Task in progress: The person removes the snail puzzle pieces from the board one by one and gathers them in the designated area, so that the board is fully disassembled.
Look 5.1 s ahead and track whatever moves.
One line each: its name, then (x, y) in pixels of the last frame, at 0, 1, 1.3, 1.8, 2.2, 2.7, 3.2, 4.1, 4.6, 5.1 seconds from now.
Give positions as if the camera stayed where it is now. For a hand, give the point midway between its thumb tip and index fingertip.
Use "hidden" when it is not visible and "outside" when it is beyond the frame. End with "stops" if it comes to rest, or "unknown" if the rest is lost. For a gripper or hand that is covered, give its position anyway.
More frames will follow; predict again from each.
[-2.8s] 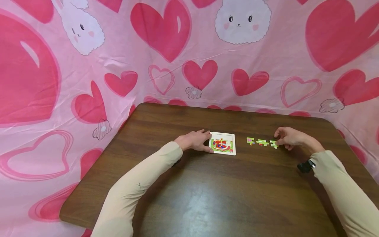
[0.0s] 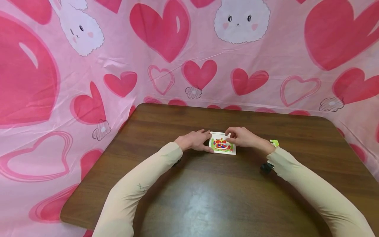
right hand: (226, 140) (217, 144) (218, 144) (218, 143) (218, 143) (218, 143) (217, 142) stops

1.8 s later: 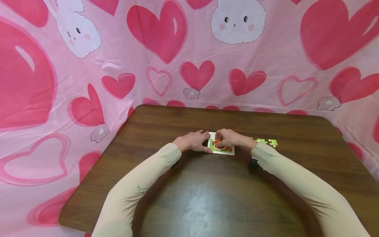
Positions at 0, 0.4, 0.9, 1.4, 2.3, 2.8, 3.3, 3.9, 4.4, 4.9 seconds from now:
green-edged puzzle piece with red patch: (213, 143) (213, 143) (213, 143) (213, 143) (214, 142) (214, 142) (215, 140) (227, 135) (236, 140) (243, 145)
right hand: (217, 144) (217, 144) (216, 144) (216, 142) (217, 142) (216, 142) (219, 141) (231, 138) (241, 142) (246, 145)

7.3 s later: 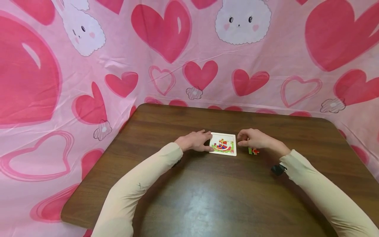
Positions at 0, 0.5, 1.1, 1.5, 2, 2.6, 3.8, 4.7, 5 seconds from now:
multicolored snail shell puzzle piece: (223, 144) (223, 144) (223, 144) (223, 144) (222, 143) (223, 142) (225, 139) (245, 142) (252, 146)
right hand: (240, 143) (231, 142) (225, 142) (225, 145) (225, 145) (226, 144) (227, 140) (248, 143) (255, 144)

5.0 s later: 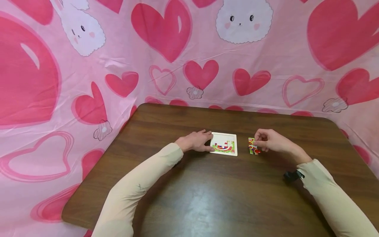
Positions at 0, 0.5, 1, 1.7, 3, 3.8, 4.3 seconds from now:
multicolored snail shell puzzle piece: (253, 146) (263, 148) (266, 152) stops
right hand: (256, 144) (267, 147) (270, 151) (269, 151) (247, 144) (234, 145) (234, 147)

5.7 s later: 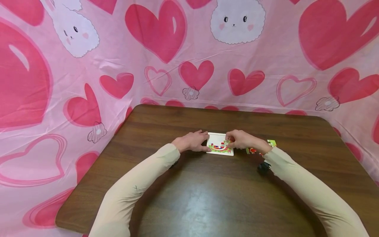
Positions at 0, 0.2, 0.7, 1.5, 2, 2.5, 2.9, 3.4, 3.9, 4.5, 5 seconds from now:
green and white puzzle piece with snail face: (227, 143) (227, 143) (227, 141) (242, 142) (251, 142) (262, 144) (272, 151) (276, 153) stops
right hand: (228, 146) (228, 146) (229, 147) (246, 147) (255, 146) (268, 147) (276, 152) (279, 153) (278, 153) (266, 151) (253, 152)

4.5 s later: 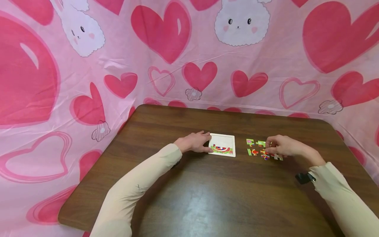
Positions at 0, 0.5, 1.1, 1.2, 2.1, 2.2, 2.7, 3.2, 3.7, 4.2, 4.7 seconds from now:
green corner puzzle piece: (214, 150) (214, 150) (214, 150) (214, 150) (214, 150) (214, 150) (214, 150) (214, 149) (214, 148) (216, 145) (227, 144)
right hand: (268, 152) (255, 154) (240, 151) (237, 151) (222, 150) (221, 150) (218, 150) (218, 151) (217, 148) (219, 144) (231, 144)

